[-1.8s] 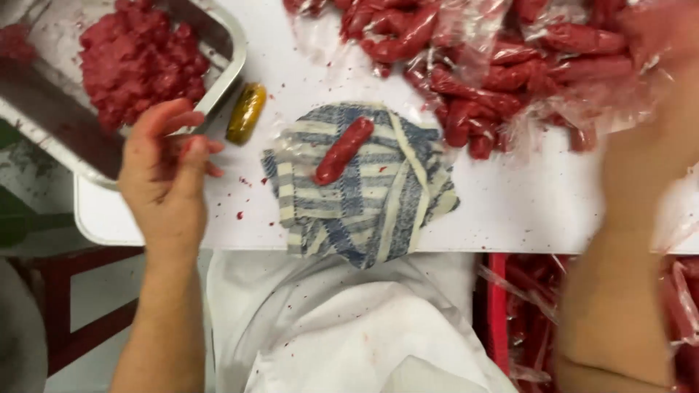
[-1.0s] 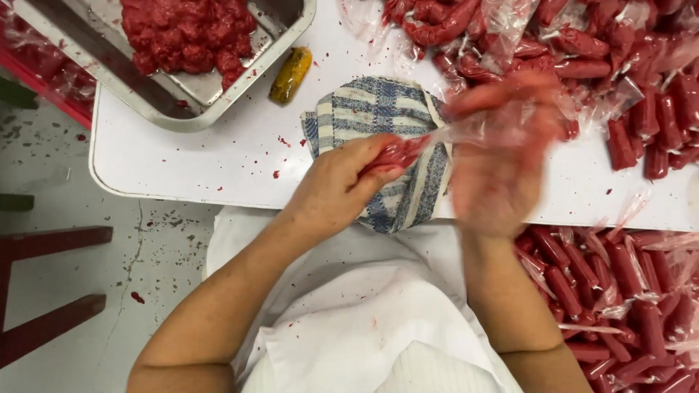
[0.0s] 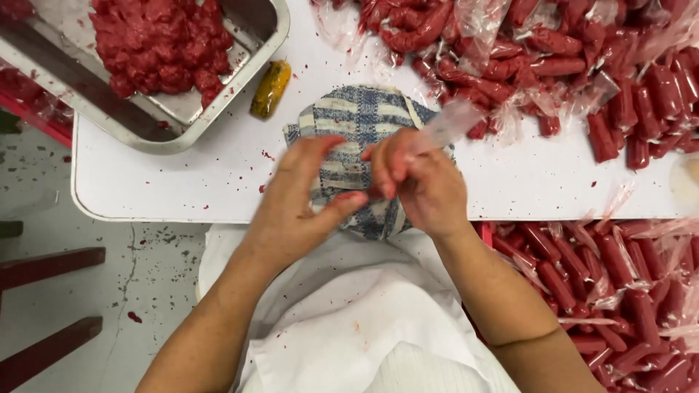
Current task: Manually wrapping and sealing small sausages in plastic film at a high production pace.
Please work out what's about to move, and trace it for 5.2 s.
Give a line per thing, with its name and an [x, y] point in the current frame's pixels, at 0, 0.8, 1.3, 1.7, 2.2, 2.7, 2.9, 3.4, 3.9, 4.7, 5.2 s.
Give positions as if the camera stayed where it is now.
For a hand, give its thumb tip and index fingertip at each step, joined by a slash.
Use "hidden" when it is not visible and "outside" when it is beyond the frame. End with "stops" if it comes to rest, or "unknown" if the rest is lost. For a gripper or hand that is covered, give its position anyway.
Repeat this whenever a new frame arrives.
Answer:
red sausage in plastic film: [377, 188] [383, 186] [366, 175] [360, 205] [352, 237] [359, 154] [355, 197] [369, 190] [375, 184] hidden hidden
left hand: [372, 201]/[363, 143] [436, 149]/[423, 170] [317, 217]/[342, 235] [340, 270]/[346, 284] [355, 225]/[365, 222] [366, 195]/[361, 213] [364, 186]/[360, 203] [386, 207]/[360, 189] [380, 187]/[384, 173] [384, 171]/[398, 143] [408, 55]/[413, 28]
right hand: [397, 157]/[398, 181] [388, 181]/[376, 192] [331, 215]/[337, 217] [361, 257]/[346, 254] [389, 216]/[397, 216] [383, 190]/[376, 194] [373, 190]/[375, 199] [384, 199]/[370, 187] [372, 192]/[387, 160] unknown

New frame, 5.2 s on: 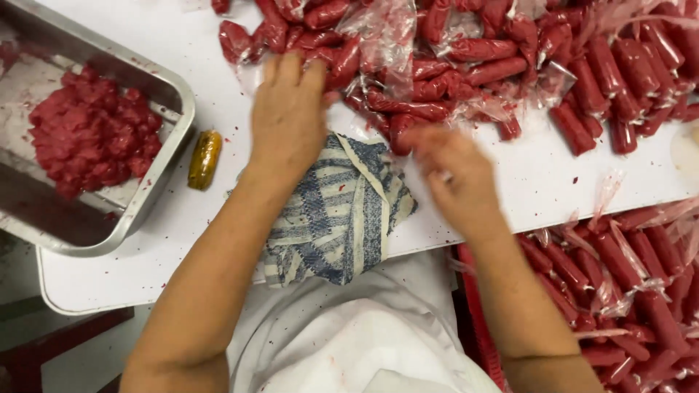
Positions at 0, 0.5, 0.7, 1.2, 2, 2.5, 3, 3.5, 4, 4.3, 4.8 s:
red sausage in plastic film: [342, 66] [341, 198] [330, 207] [257, 286] [268, 275] [257, 283] [248, 286] [174, 338] [81, 346] [132, 311] [210, 299]
left hand: [323, 101]/[322, 74] [321, 225]/[321, 202] [263, 240]/[281, 214] [238, 245]/[251, 188] [293, 271]/[275, 283] [283, 283]/[264, 294] [290, 313]/[266, 281] [191, 323]/[177, 332] [124, 339]/[138, 336] [202, 292]/[187, 263] [178, 261]/[218, 260]
right hand: [433, 154]/[410, 153] [370, 153]/[346, 127] [370, 158]/[358, 141] [367, 177]/[300, 202] [301, 241]/[293, 237] [286, 253]/[303, 266] [267, 263]/[290, 263] [245, 255]/[281, 244] unknown

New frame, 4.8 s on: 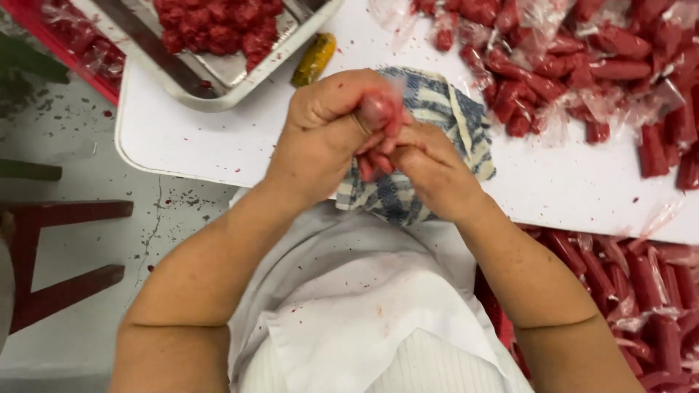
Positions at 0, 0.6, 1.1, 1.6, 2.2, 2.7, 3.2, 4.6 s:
red sausage in plastic film: [374, 162] [409, 154] [390, 253] [404, 133] [417, 154] [450, 140] [441, 161] [370, 168]
left hand: [384, 103]/[401, 124] [327, 181]/[359, 201] [373, 207]/[370, 216] [412, 183]/[408, 203] [400, 150]/[394, 159] [479, 80]/[457, 115] [320, 157]/[329, 180] [321, 198]/[346, 223]
right hand: [392, 156]/[371, 162] [356, 189]/[372, 190] [413, 247]/[407, 249] [429, 171]/[417, 171] [438, 152]/[436, 153] [450, 145]/[444, 128] [424, 151]/[425, 169] [334, 207]/[327, 197]

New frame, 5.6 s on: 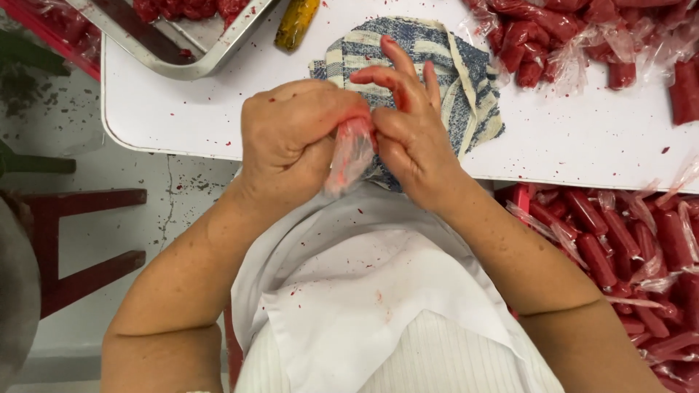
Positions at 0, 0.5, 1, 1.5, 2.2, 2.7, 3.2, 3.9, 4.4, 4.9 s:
red sausage in plastic film: hidden hidden hidden [364, 135] [352, 131] [389, 147] [389, 136] hidden hidden hidden
left hand: [344, 115]/[366, 120] [340, 97]/[362, 94] [319, 151]/[340, 142] [333, 195]/[338, 210] [384, 171]/[391, 172] [348, 104]/[362, 118] [404, 145]/[372, 130] [360, 114]/[357, 118] [384, 111]/[382, 121] [406, 113]/[414, 76]
right hand: [378, 126]/[378, 148] [350, 142]/[348, 160] [368, 129]/[365, 149] [346, 191]/[340, 181] [399, 139]/[393, 147] [399, 128]/[387, 142] [404, 141]/[389, 131] [388, 124]/[373, 119] [384, 150]/[369, 145] outside

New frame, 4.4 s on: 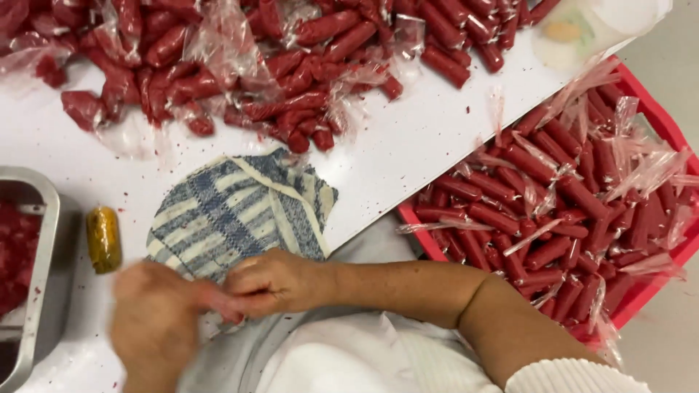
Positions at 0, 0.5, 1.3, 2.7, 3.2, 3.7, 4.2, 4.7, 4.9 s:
red sausage in plastic film: [83, 108] [83, 108] [63, 125] [181, 319] [237, 222] [238, 218] [237, 220] [234, 222] [220, 266]
yellow tape-wrapped pricking tool: [104, 239] [104, 239] [104, 239] [104, 239] [99, 223] [202, 288] [203, 278] [83, 294] [83, 294]
left hand: [206, 281]/[213, 285] [234, 257]/[216, 230] [122, 155]/[131, 153] [122, 254]/[105, 281] [139, 251]/[104, 226] [205, 310]/[186, 294] [217, 298]/[206, 282] [229, 226]/[200, 200] [184, 251]/[211, 251]
right hand: [235, 304]/[223, 304] outside [261, 195]/[239, 169] [222, 265]/[219, 277] [266, 172]/[254, 190] [261, 178]/[256, 186] [258, 180]/[255, 188] [238, 220]/[235, 226] [252, 231]/[259, 241]

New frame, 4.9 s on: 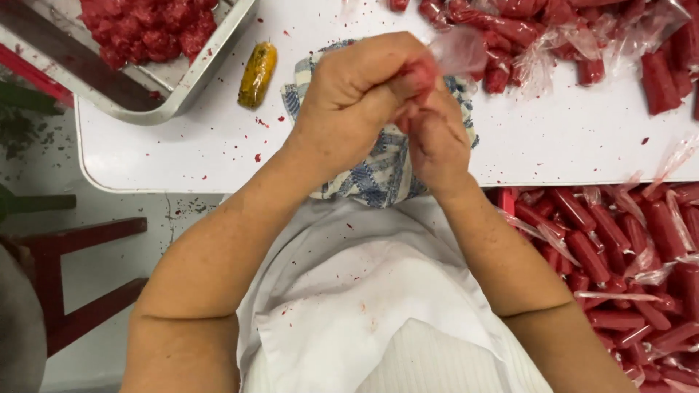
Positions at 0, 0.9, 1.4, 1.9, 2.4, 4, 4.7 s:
red sausage in plastic film: [406, 118] [353, 254] [332, 121] [368, 165] hidden hidden hidden
left hand: [430, 72]/[430, 93] [342, 211]/[348, 214] [365, 161]/[372, 171] [363, 183]/[355, 138] [378, 181]/[361, 156] outside [345, 176]/[335, 136]
right hand: [415, 115]/[411, 129] [391, 240]/[385, 240] [368, 140]/[359, 146] [369, 156]/[364, 169] [373, 156]/[368, 144] unknown

